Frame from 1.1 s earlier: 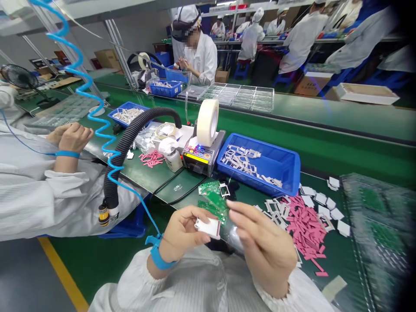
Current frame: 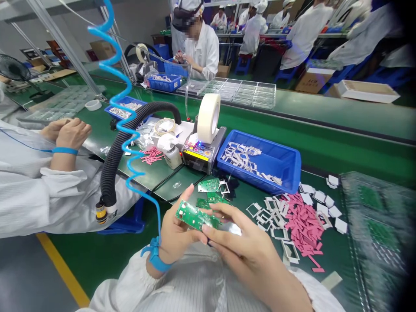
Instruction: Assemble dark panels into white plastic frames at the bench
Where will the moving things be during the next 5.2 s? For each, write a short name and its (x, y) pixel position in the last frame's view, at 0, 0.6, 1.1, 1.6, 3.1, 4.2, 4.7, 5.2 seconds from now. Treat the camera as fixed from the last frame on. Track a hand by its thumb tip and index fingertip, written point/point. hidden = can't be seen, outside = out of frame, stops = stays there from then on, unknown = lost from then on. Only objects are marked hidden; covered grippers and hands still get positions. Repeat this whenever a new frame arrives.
green circuit board: (197, 217) (315, 127) (323, 144) (363, 164) (363, 164) hidden hidden hidden
white plastic frame: hidden hidden hidden (263, 152) (193, 230) (98, 221) (132, 251) (182, 275)
dark glass panel: hidden hidden hidden hidden (232, 189) (114, 222) (159, 242) (203, 249)
left hand: (210, 237)/(194, 186) (210, 197)/(206, 181) (194, 200)/(192, 195) (199, 207)/(200, 205) (192, 224)/(196, 229) (97, 221)/(98, 212) (121, 244)/(146, 238) (175, 273)/(200, 266)
right hand: (219, 235)/(202, 231) (297, 151)/(299, 149) (301, 141)/(300, 139) (260, 156)/(260, 152) (229, 192)/(237, 191) (102, 227)/(106, 225) (159, 249)/(145, 230) (221, 243)/(215, 245)

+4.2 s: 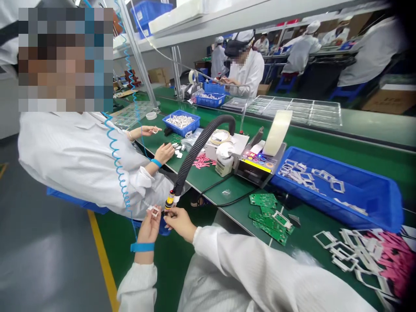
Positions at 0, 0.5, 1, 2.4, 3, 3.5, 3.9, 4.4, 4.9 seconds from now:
white plastic frame: (154, 211) (211, 239) (296, 268) (298, 253) (304, 260) (329, 282) (321, 277) (287, 238) (291, 256)
dark glass panel: (169, 214) (242, 237) (311, 252) (321, 253) (324, 252) (332, 256) (322, 251) (306, 233) (329, 256)
left hand: (153, 210)/(155, 203) (204, 229)/(219, 232) (295, 262)/(311, 268) (293, 242)/(308, 253) (286, 244)/(321, 263) (334, 302)/(350, 282) (328, 289)/(337, 275) (274, 219)/(296, 237) (282, 230)/(307, 263)
right hand: (161, 215)/(162, 215) (241, 244)/(229, 222) (327, 254)/(324, 252) (301, 249)/(297, 234) (348, 281)/(327, 239) (337, 248)/(340, 256) (328, 247)/(331, 257) (309, 251)/(306, 246) (332, 259)/(316, 240)

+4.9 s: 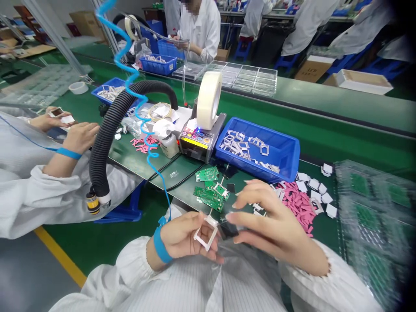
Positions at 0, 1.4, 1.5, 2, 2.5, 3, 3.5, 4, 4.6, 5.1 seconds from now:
white plastic frame: (206, 232) (216, 224) (215, 222) (215, 229) (215, 240) (208, 215) (206, 234) (214, 226) (217, 212) (219, 213)
dark glass panel: (228, 230) (216, 224) (215, 222) (215, 229) (215, 240) (208, 216) (206, 234) (214, 226) hidden hidden
white square backing plate: hidden hidden hidden (257, 217) (229, 227) (217, 208) (220, 214) (226, 213) (217, 210) (218, 210)
left hand: (202, 209)/(219, 234) (211, 211)/(222, 220) (210, 210)/(222, 218) (204, 209)/(228, 226) (204, 230)/(225, 236) (198, 206)/(213, 210) (194, 226)/(215, 231) (204, 222)/(224, 224) (217, 215)/(222, 202) (209, 202)/(221, 204)
right hand: (232, 231)/(220, 217) (306, 183)/(311, 184) (304, 183)/(308, 183) (267, 220)/(267, 216) (225, 213)/(218, 209) (236, 209)/(233, 216) (227, 204)/(219, 213) (236, 206)/(228, 213) (226, 221)/(214, 211) (300, 200)/(297, 204)

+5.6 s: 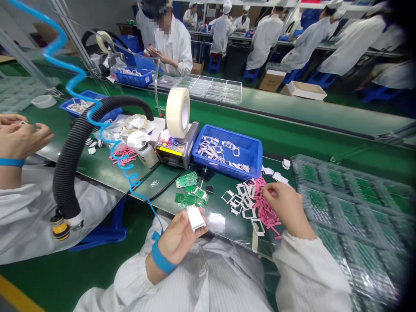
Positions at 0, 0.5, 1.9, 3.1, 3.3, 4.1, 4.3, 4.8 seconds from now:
white plastic frame: (196, 219) (193, 226) (87, 229) (168, 212) (168, 213) (168, 231) (164, 223) (155, 215)
dark glass panel: hidden hidden (87, 228) (168, 212) (168, 213) hidden hidden hidden
white square backing plate: (196, 218) (193, 224) hidden hidden hidden (168, 229) (164, 221) (155, 214)
pink rubber strip: (263, 190) (202, 222) hidden hidden hidden hidden hidden hidden
left hand: (185, 209)/(197, 210) (188, 218)/(201, 216) (86, 230)/(84, 221) (165, 214)/(170, 202) (165, 215)/(169, 202) (164, 230)/(174, 217) (157, 221)/(166, 210) (150, 215)/(158, 207)
right hand: (263, 190)/(262, 195) (209, 219)/(204, 226) (178, 159)/(175, 164) (175, 207)/(175, 214) (177, 205)/(176, 211) (170, 231)/(165, 233) (184, 215)/(184, 199) (187, 204)/(189, 197)

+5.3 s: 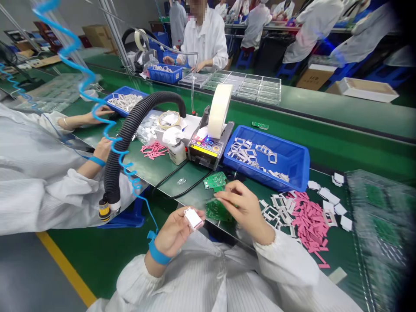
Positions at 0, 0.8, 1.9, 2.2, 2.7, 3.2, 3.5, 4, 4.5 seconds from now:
green circuit board: (219, 206) (208, 229) (330, 145) (336, 150) (349, 161) (349, 161) (349, 161) (349, 161) hidden
white plastic frame: hidden hidden hidden hidden (277, 154) (214, 225) (191, 223) (120, 217) hidden
dark glass panel: (240, 196) (240, 196) (240, 196) (240, 196) (240, 196) (240, 196) (241, 196) (148, 214) hidden
left hand: (189, 219)/(196, 211) (209, 235)/(213, 220) (216, 210)/(220, 205) (219, 208)/(224, 206) (222, 218)/(225, 216) (215, 218)/(216, 209) (188, 215)/(194, 213) (118, 216)/(120, 205) unknown
right hand: (219, 198)/(213, 198) (215, 242)/(203, 219) (318, 145)/(322, 142) (311, 149)/(313, 144) (273, 159)/(276, 155) (232, 215)/(231, 211) (242, 201)/(238, 192) (148, 225)/(145, 217) (116, 232)/(114, 241)

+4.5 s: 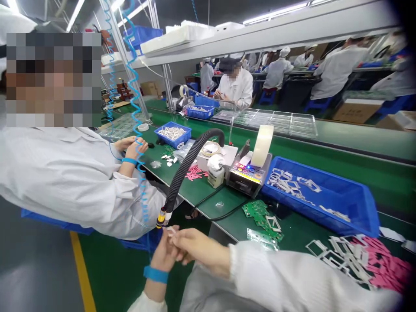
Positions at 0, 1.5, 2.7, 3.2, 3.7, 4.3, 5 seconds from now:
white plastic frame: hidden (307, 289) (276, 285) (311, 307) (308, 301) (292, 278) (298, 281)
dark glass panel: hidden (306, 270) (306, 278) (309, 278) (302, 270) (312, 271) (297, 281)
right hand: (172, 242)/(169, 251) (323, 276)/(325, 291) outside/(301, 262) (312, 264)/(316, 270) (312, 266)/(317, 280) (322, 291)/(308, 253) (307, 288)/(296, 263)

